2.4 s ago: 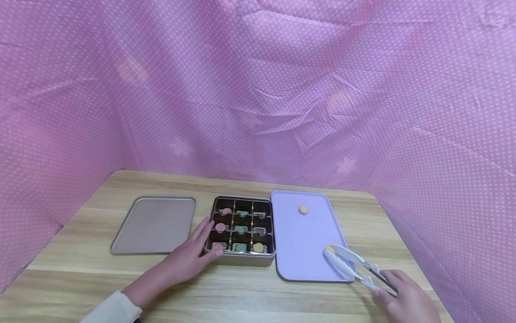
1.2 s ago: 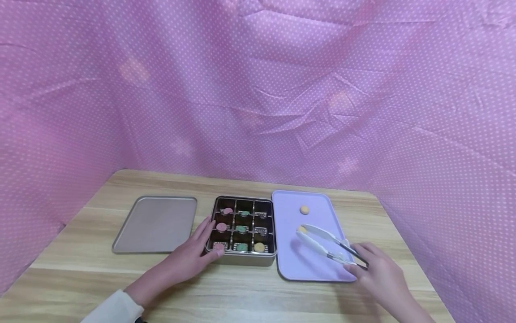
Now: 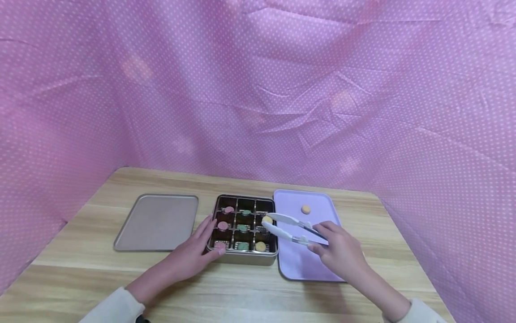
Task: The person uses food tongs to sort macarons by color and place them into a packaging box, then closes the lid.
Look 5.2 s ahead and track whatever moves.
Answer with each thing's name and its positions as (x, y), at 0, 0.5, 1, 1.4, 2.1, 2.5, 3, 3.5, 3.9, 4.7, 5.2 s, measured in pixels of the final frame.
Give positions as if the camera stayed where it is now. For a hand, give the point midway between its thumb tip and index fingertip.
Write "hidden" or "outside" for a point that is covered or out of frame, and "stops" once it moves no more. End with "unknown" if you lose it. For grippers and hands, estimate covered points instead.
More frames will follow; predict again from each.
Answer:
white and steel food tongs: (303, 233) (300, 232) (307, 231) (315, 230) (331, 227) (335, 226) (333, 225) (332, 225) (333, 225) (321, 223) (311, 220)
yellow macaron: (267, 220) (263, 230) stops
yellow macaron: (306, 209) (306, 209) (306, 209) (306, 209) (306, 209) (306, 209) (306, 208) (306, 208) (306, 208) (292, 204) (281, 201)
right hand: (306, 236) (302, 236) (310, 236) (317, 235) (335, 231) (339, 231) (337, 229) (336, 231) (336, 230) (326, 226) (315, 223)

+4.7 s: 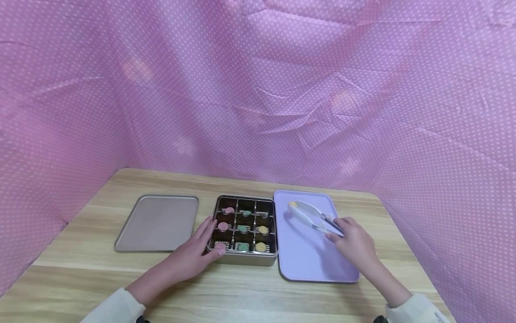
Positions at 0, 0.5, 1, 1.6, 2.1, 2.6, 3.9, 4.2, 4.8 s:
white and steel food tongs: (322, 223) (311, 221) (299, 220) (299, 220) (304, 221) (311, 226) (373, 233) (376, 237) (377, 241)
yellow macaron: (293, 205) (281, 202) (267, 204) (263, 214) stops
right hand: (326, 226) (315, 224) (302, 224) (300, 223) (305, 225) (314, 228) (371, 236) (375, 244) (375, 250)

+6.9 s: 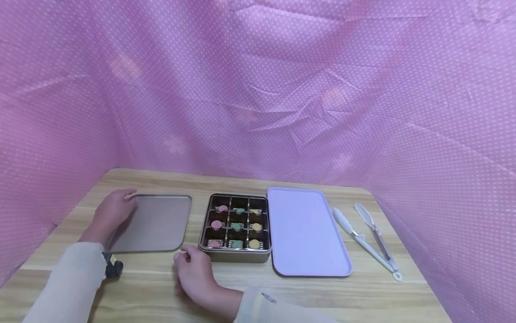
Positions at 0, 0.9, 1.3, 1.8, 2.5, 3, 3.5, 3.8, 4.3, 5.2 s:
square metal box lid: (152, 223) (152, 223) (151, 225) (146, 228) (141, 233) (136, 238) (154, 230) (180, 226) (221, 216) (243, 205)
left hand: (133, 195) (128, 200) (128, 201) (119, 204) (114, 210) (108, 210) unknown
right hand: (173, 250) (174, 243) (168, 248) (172, 242) (170, 247) (169, 250) (191, 243) (215, 242) (253, 236) (275, 225)

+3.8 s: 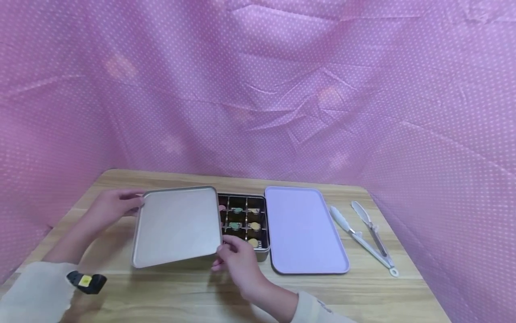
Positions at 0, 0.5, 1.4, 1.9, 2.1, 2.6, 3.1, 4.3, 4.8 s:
square metal box lid: (178, 225) (219, 215) (241, 204) (246, 194) (250, 184) (253, 184) (253, 194) (238, 212) (236, 216)
left hand: (144, 195) (184, 183) (206, 171) (206, 161) (205, 160) (207, 180) (208, 196) (201, 224) (200, 227)
right hand: (213, 241) (252, 235) (273, 224) (283, 209) (291, 198) (296, 183) (289, 177) (262, 189) (260, 191)

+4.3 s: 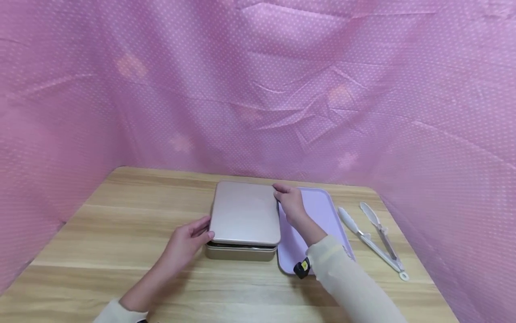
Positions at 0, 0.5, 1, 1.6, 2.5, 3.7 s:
left hand: (209, 224) (208, 227) (207, 226) (205, 227) (208, 202) (229, 193)
right hand: (270, 189) (267, 191) (267, 194) (263, 194) (259, 201) (246, 219)

